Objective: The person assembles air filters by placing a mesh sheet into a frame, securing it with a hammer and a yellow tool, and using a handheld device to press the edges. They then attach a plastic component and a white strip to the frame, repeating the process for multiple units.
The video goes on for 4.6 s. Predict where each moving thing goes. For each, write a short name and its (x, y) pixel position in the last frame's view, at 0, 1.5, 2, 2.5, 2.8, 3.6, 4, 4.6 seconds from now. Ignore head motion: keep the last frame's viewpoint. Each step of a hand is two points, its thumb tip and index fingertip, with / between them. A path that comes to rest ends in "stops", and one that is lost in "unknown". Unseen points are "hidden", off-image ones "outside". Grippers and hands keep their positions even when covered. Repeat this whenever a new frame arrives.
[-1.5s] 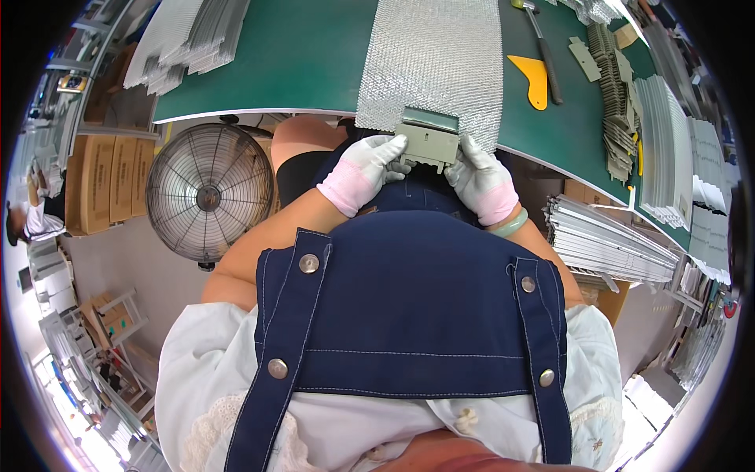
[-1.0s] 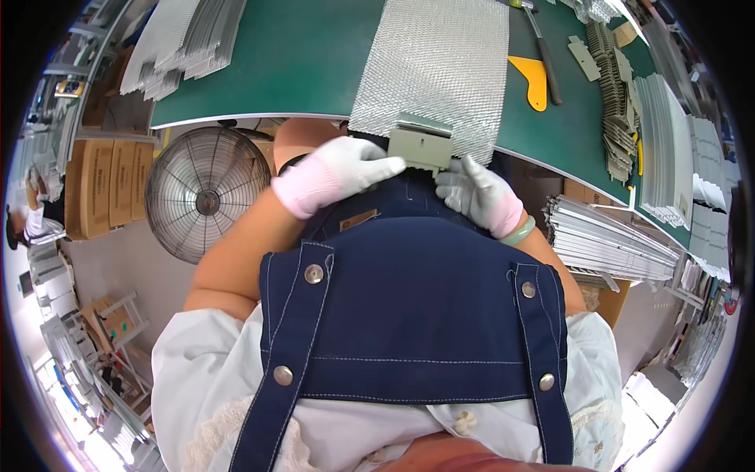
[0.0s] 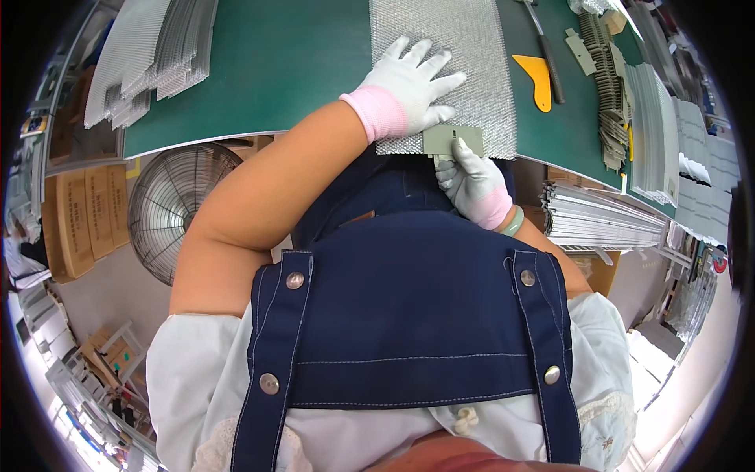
silver mesh filter sheet: (441, 68) (441, 68) (450, 67) (437, 62) (436, 64) (441, 34) stops
gray-green plastic latch: (453, 140) (453, 160) (449, 159) (443, 147) (442, 152) (450, 113) stops
aluminum frame strip: hidden hidden hidden hidden hidden hidden (540, 238) (542, 160)
left hand: (447, 108)/(461, 72) (459, 132)/(479, 92) (409, 17)/(375, 7) (393, 25)/(361, 13) (393, 36)/(380, 8) (420, 56)/(417, 16) (469, 72)/(469, 19) (139, 38)/outside
right hand: (461, 140)/(442, 140) (460, 156)/(440, 161) (501, 75)/(511, 68) (481, 71)/(503, 62) (473, 75)/(503, 56) (575, 232)/(571, 250) (571, 229)/(560, 227) (607, 221)/(615, 215)

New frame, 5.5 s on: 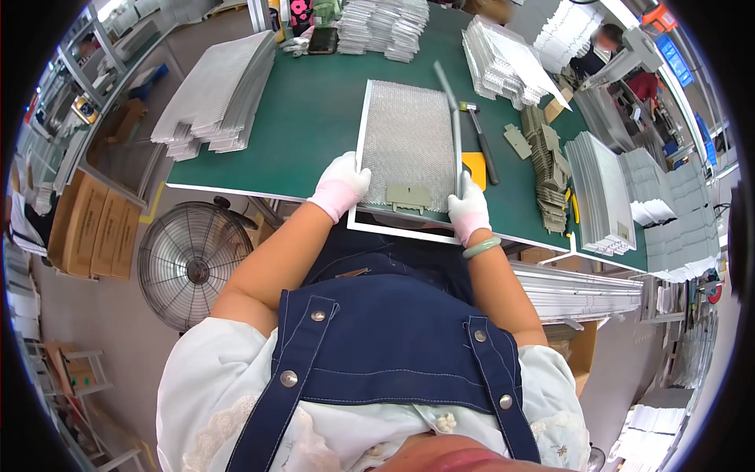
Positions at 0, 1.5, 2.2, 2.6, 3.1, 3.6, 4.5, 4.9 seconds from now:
silver mesh filter sheet: (408, 139) (392, 166) (391, 170) (393, 173) (394, 176) (398, 182) stops
gray-green plastic latch: (408, 196) (397, 223) (392, 228) (393, 229) (392, 229) (394, 232) stops
aluminum frame strip: (458, 159) (452, 184) (450, 183) (448, 184) (449, 185) stops
left hand: (365, 169)/(356, 164) (349, 226)/(355, 228) (345, 231)/(350, 230) (347, 217)/(351, 211) (343, 217)/(351, 215) (353, 219)/(355, 220) (357, 229)/(360, 232) (350, 229)/(356, 232)
right hand: (452, 194)/(465, 172) (449, 233)/(443, 235) (442, 230)/(437, 226) (441, 228)/(436, 224) (441, 228)/(436, 224) (439, 226)/(434, 223) (439, 232)/(436, 230) (435, 234)/(433, 230)

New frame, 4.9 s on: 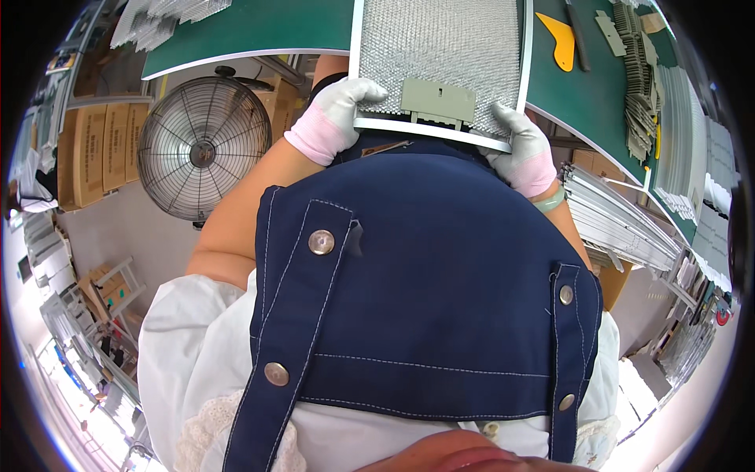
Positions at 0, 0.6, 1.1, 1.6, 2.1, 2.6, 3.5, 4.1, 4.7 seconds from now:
silver mesh filter sheet: (442, 33) (441, 36) (438, 38) (446, 37) (438, 33) outside outside outside outside
gray-green plastic latch: (438, 100) (441, 109) (436, 110) (441, 104) (439, 124) (440, 131) (450, 153) (448, 163) (438, 161)
aluminum frame strip: (526, 53) (523, 52) (521, 51) (528, 48) (523, 55) (570, 41) (639, 49) (672, 55) (667, 36)
left hand: (377, 85)/(385, 89) (385, 97)/(395, 92) (381, 78)/(393, 75) (391, 65)/(395, 58) (381, 65)/(381, 60) outside/(374, 1) unknown
right hand: (498, 106)/(495, 100) (499, 104)/(495, 97) (507, 105)/(492, 101) (511, 102)/(500, 92) (500, 114)/(485, 101) (532, 99)/(524, 79) (561, 124)/(557, 77) (564, 138)/(563, 86) (558, 140)/(554, 85)

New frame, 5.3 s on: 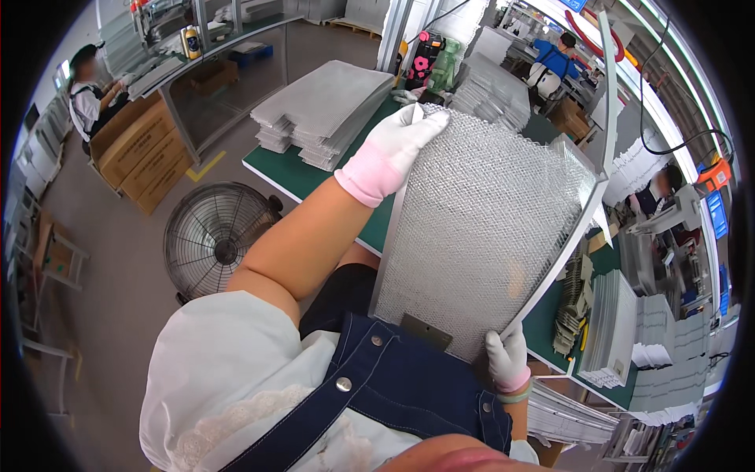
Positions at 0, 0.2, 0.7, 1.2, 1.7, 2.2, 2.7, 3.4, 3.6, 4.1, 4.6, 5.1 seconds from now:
silver mesh filter sheet: (474, 234) (476, 238) (483, 296) (468, 315) (453, 316) (450, 312) (466, 297) (520, 226) (486, 304) (489, 320) (520, 214) (518, 199)
gray-green plastic latch: (426, 332) (431, 334) (522, 373) (528, 366) (520, 368) (516, 367) (503, 384) (462, 261) (462, 260) (464, 258) (465, 256) (483, 245)
aluminum frame strip: (554, 271) (556, 273) (534, 264) (535, 292) (501, 272) (483, 264) (512, 255) (558, 268) (533, 342) (544, 317) (564, 254) (556, 242)
left hand: (440, 116)/(445, 119) (439, 121)/(446, 120) (397, 262)/(411, 259) (520, 302)/(515, 281) (483, 269)/(473, 248) (475, 257)/(452, 247) (389, 308)/(363, 306) (488, 218)/(485, 204) (439, 269)/(447, 255) (436, 270)/(446, 258) (536, 152)/(509, 153) (518, 139)/(508, 138)
right hand: (488, 335)/(495, 306) (493, 337)/(499, 308) (547, 326)/(536, 305) (539, 312)/(535, 296) (518, 296)/(531, 303) (487, 272)/(500, 280) (520, 285)/(523, 297) (509, 275)/(513, 260) (485, 292)/(488, 277) (486, 293)/(483, 280) (481, 285)/(484, 268) (589, 194)/(594, 188)

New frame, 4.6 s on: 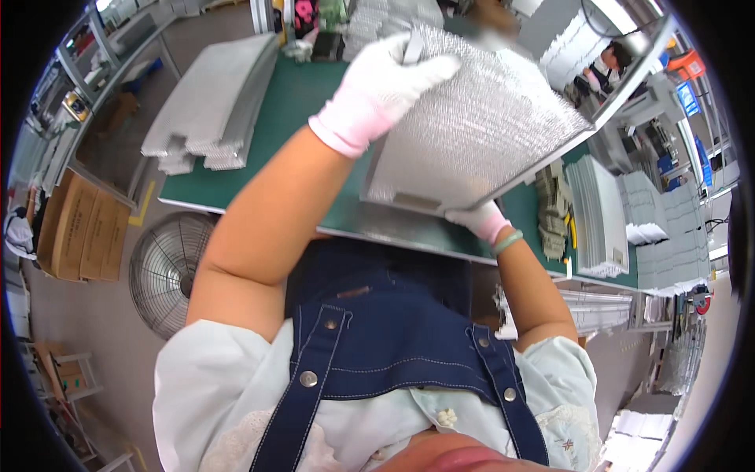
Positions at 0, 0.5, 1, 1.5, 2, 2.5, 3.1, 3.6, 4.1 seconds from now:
silver mesh filter sheet: (466, 136) (457, 123) (463, 124) (464, 124) (466, 122) (464, 213) (457, 212) (462, 215) (467, 213)
gray-green plastic latch: (418, 202) (432, 191) (438, 192) (438, 190) (435, 192) (431, 301) (426, 302) (430, 305) (432, 305)
aluminum frame strip: (531, 169) (519, 162) (529, 156) (529, 152) (531, 153) (528, 247) (523, 244) (526, 244) (525, 255)
left hand: (464, 66)/(428, 76) (436, 53)/(423, 55) (429, 54)/(425, 39) (428, 58)/(427, 43) (436, 49)/(435, 43) (452, 127)/(454, 122) (471, 103)/(452, 53) (492, 139)/(478, 117) (482, 117)/(480, 79)
right hand: (448, 218)/(445, 197) (545, 95)/(548, 86) (547, 97)/(567, 57) (548, 95)/(551, 60) (545, 95)/(545, 67) (540, 158)/(535, 129) (531, 159)/(525, 133) (530, 159)/(523, 132) (515, 140)/(527, 142)

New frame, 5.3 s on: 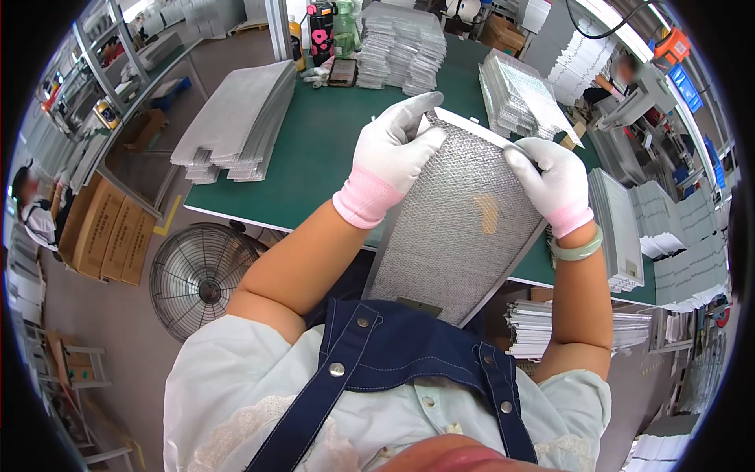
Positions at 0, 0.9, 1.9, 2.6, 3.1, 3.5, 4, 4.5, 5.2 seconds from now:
silver mesh filter sheet: (454, 224) (439, 233) (420, 147) (426, 147) (424, 148) (418, 148) (463, 139) (472, 139) (477, 146)
gray-green plastic latch: (419, 306) (411, 312) (386, 114) (401, 112) (398, 115) (391, 116) (445, 108) (457, 105) (460, 112)
aluminum frame strip: (519, 257) (502, 263) (424, 114) (429, 120) (428, 123) (421, 124) (467, 119) (480, 114) (492, 120)
yellow-tipped hammer with black handle: (508, 175) (508, 175) (508, 175) (544, 162) (546, 204) (553, 198) (535, 216) stops
gray handheld riveting tool: (646, 94) (646, 94) (646, 94) (646, 94) (646, 94) (646, 94) (646, 94) (612, 63) (608, 156)
left hand: (441, 136)/(437, 99) (420, 158)/(404, 123) (498, 227)/(489, 186) (490, 235)/(488, 195) (491, 235)/(483, 199) (486, 235)/(481, 201) (508, 227)/(505, 198) (514, 224)/(520, 196) (537, 224)/(543, 197)
right hand: (508, 153)/(514, 152) (482, 162)/(493, 150) (461, 248)/(460, 236) (535, 193)/(540, 187) (583, 227)/(585, 226) (564, 237)/(574, 235) (541, 196)/(548, 192) (650, 27)/(645, 23) (698, 133)/(676, 97)

